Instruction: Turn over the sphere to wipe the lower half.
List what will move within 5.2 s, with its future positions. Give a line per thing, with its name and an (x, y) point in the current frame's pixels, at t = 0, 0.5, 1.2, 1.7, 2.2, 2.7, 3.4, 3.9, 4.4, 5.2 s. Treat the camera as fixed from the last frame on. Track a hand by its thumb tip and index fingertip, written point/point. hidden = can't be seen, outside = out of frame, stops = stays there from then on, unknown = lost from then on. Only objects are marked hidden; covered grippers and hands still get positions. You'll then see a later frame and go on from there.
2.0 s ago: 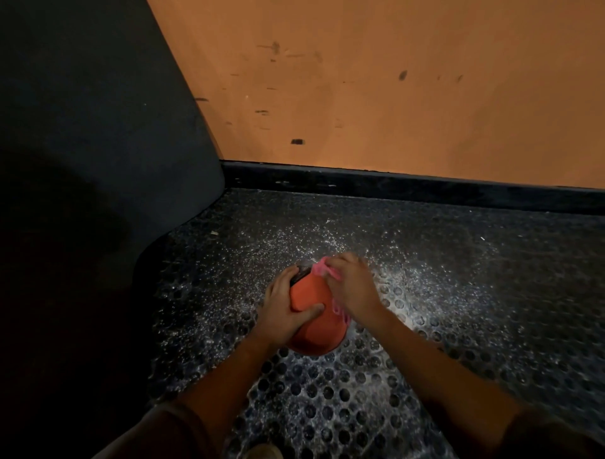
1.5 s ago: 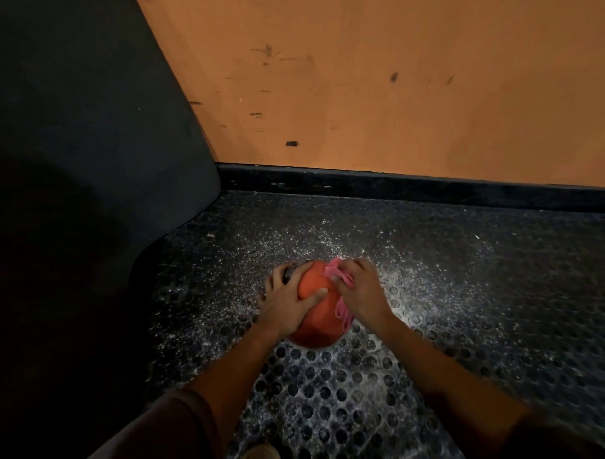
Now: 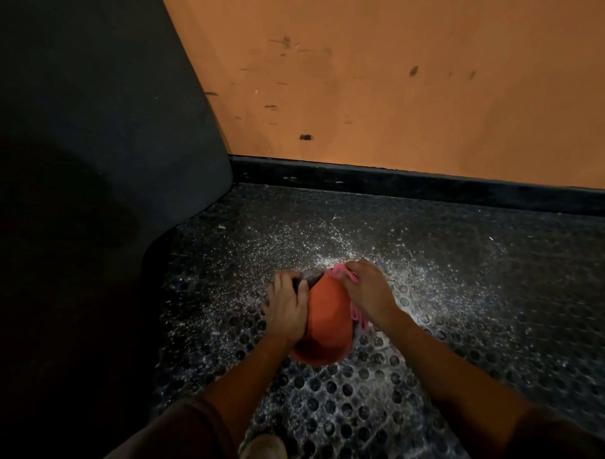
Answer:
orange and black medicine ball: (315, 318) (313, 322) (315, 321) (307, 318) (301, 316) (294, 322) (285, 360) (285, 361) (281, 366) (278, 363)
pink cloth: (350, 288) (339, 287) (339, 284) (347, 296) (335, 295) (320, 296) (319, 344) (302, 336) (298, 348) (304, 353)
left hand: (302, 281)/(300, 282) (302, 282)/(300, 280) (305, 282)/(304, 275) (287, 273)/(292, 272) (287, 272)/(286, 268) (282, 285)/(282, 275) (268, 319)/(268, 311) (267, 313)/(274, 309) (260, 320)/(268, 313) (253, 314)/(262, 311)
right hand: (335, 268)/(337, 271) (324, 276)/(327, 273) (328, 270)/(329, 273) (339, 275)/(336, 281) (320, 275)/(322, 278) (305, 281)/(304, 277) (311, 324)/(309, 318) (292, 334)/(286, 321) (286, 350)/(283, 333) (290, 352)/(286, 338)

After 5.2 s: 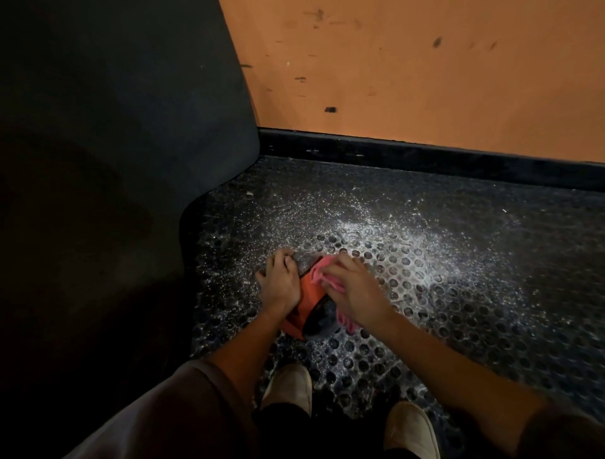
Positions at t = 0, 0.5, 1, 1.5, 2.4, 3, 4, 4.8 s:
orange and black medicine ball: (308, 295) (303, 307) (303, 306) (307, 303) (306, 306) (307, 307) (302, 301) (309, 296)
pink cloth: (332, 285) (332, 302) (333, 283) (335, 277) (344, 299) (346, 296) (326, 298) (345, 293)
left hand: (286, 256)/(292, 256) (275, 265)/(276, 271) (286, 264)/(285, 268) (296, 260)/(296, 262) (287, 260)/(288, 262) (292, 261)/(293, 264) (299, 261)/(300, 257) (312, 256)/(310, 255)
right hand: (321, 283)/(316, 272) (319, 293)/(311, 288) (322, 269)/(320, 266) (325, 264)/(322, 263) (334, 277)/(333, 273) (338, 270)/(336, 272) (320, 293)/(317, 285) (334, 264)/(337, 273)

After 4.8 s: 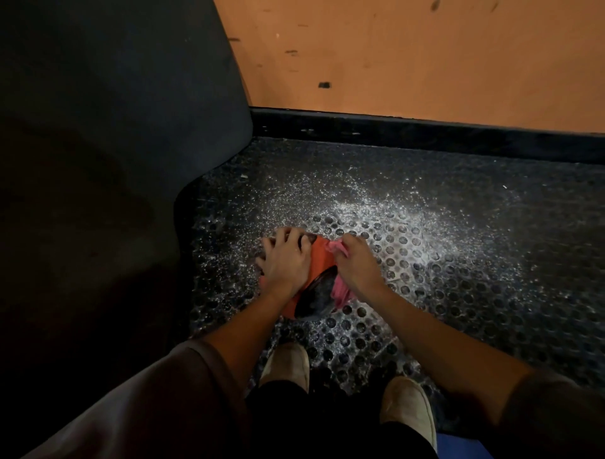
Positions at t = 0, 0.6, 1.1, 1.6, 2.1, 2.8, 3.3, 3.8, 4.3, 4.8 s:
orange and black medicine ball: (303, 275) (319, 282) (317, 278) (317, 277) (316, 278) (324, 277) (326, 275) stops
pink cloth: (340, 272) (357, 272) (350, 270) (346, 262) (338, 262) (353, 265) (357, 263) (363, 264) (348, 267) (364, 265)
left hand: (306, 235)/(304, 235) (305, 247)/(302, 246) (302, 241)/(303, 240) (311, 236)/(309, 237) (302, 234)/(301, 237) (320, 237)/(319, 237) stops
right hand: (329, 243)/(332, 252) (346, 245)/(347, 255) (337, 249)/(336, 250) (336, 249)/(334, 246) (327, 249)/(327, 243) (341, 245)/(335, 244) (343, 238)/(346, 245) (345, 233)/(351, 245) (337, 246)/(332, 238) (351, 236)/(352, 243)

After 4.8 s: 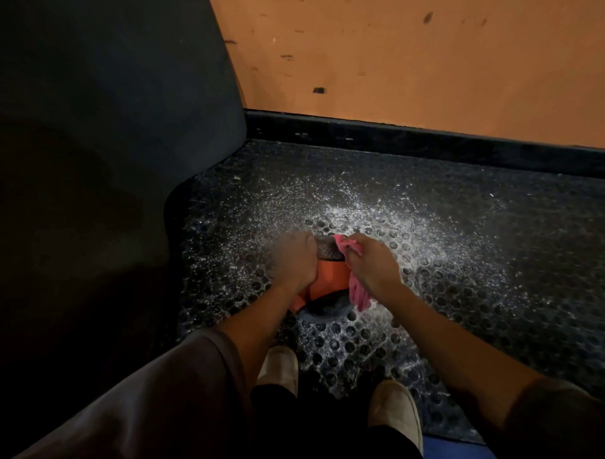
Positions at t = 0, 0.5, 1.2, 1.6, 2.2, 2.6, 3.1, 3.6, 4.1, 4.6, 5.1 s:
orange and black medicine ball: (320, 277) (317, 276) (319, 277) (334, 283) (335, 279) (330, 277) (333, 277) (330, 277) (343, 280) stops
pink cloth: (354, 269) (339, 273) (337, 270) (347, 244) (346, 253) (335, 259) (340, 248) (343, 259) (358, 253) (351, 261) (341, 264)
left hand: (310, 237)/(311, 238) (307, 240)/(309, 242) (309, 247)/(305, 245) (322, 250)/(313, 253) (322, 240)/(322, 241) (313, 240)/(315, 247) (318, 238)/(315, 243) (314, 240)/(313, 243) (332, 242)/(333, 235) (332, 232)/(336, 237) (328, 232)/(332, 234)
right hand: (342, 240)/(343, 247) (330, 255)/(325, 246) (322, 250)/(320, 243) (354, 246)/(348, 246) (352, 257)/(344, 245) (348, 265)/(331, 252) (339, 253)/(332, 241) (353, 268)/(338, 251) (348, 248)/(350, 236) (338, 255)/(337, 248) (333, 262)/(330, 252)

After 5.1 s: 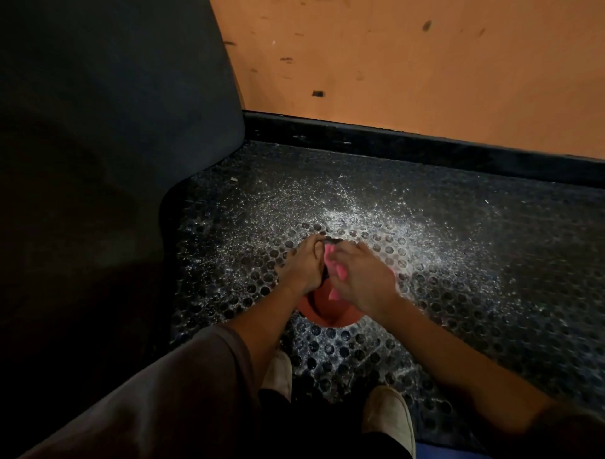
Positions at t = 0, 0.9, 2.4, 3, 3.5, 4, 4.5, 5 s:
orange and black medicine ball: (336, 282) (351, 289) (355, 283) (366, 281) (343, 280) (338, 281) (336, 280) (332, 266)
pink cloth: (337, 269) (362, 263) (367, 257) (375, 257) (363, 265) (367, 267) (345, 271) (355, 249)
left hand: (325, 237)/(329, 238) (367, 305)/(334, 244) (375, 300)/(330, 245) (383, 297)/(344, 240) (337, 252)/(328, 247) (320, 246)/(320, 238) (314, 245)/(314, 244) (307, 238)/(301, 233)
right hand: (329, 267)/(326, 257) (343, 253)/(344, 250) (351, 248)/(348, 241) (362, 247)/(356, 240) (350, 234)/(347, 241) (355, 241)/(353, 244) (341, 264)/(337, 252) (346, 235)/(337, 227)

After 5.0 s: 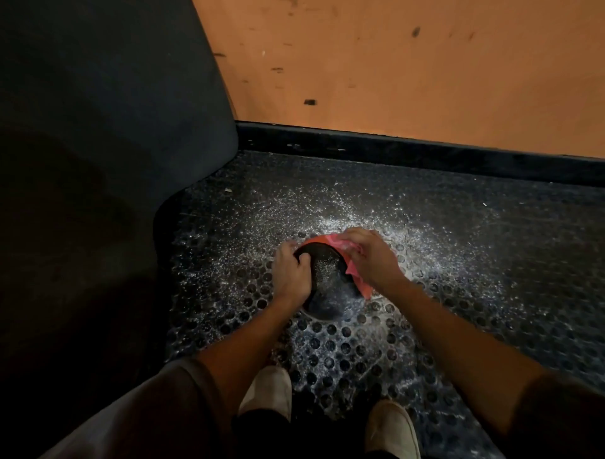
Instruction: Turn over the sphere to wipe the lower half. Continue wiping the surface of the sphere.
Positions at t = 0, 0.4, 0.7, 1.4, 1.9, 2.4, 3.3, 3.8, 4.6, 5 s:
orange and black medicine ball: (329, 277) (322, 269) (324, 266) (333, 265) (334, 267) (331, 266) (333, 266) (332, 266) (335, 268) (332, 272)
pink cloth: (352, 259) (339, 252) (339, 250) (346, 249) (356, 252) (337, 262) (352, 253) (341, 254) (360, 264) (357, 268)
left hand: (302, 250)/(296, 244) (305, 228)/(310, 228) (299, 231)/(301, 226) (314, 230)/(315, 228) (311, 234)/(310, 233) (308, 238)/(305, 238) (317, 230)/(322, 223) (312, 231)/(318, 226) (316, 242)/(315, 242) (321, 235)/(321, 227)
right hand: (341, 245)/(332, 238) (327, 246)/(322, 232) (321, 240)/(317, 230) (332, 248)/(325, 228) (344, 246)/(340, 227) (329, 259)/(319, 245) (338, 238)/(333, 232) (327, 246)/(320, 241) (355, 236)/(351, 240) (344, 245)/(341, 242)

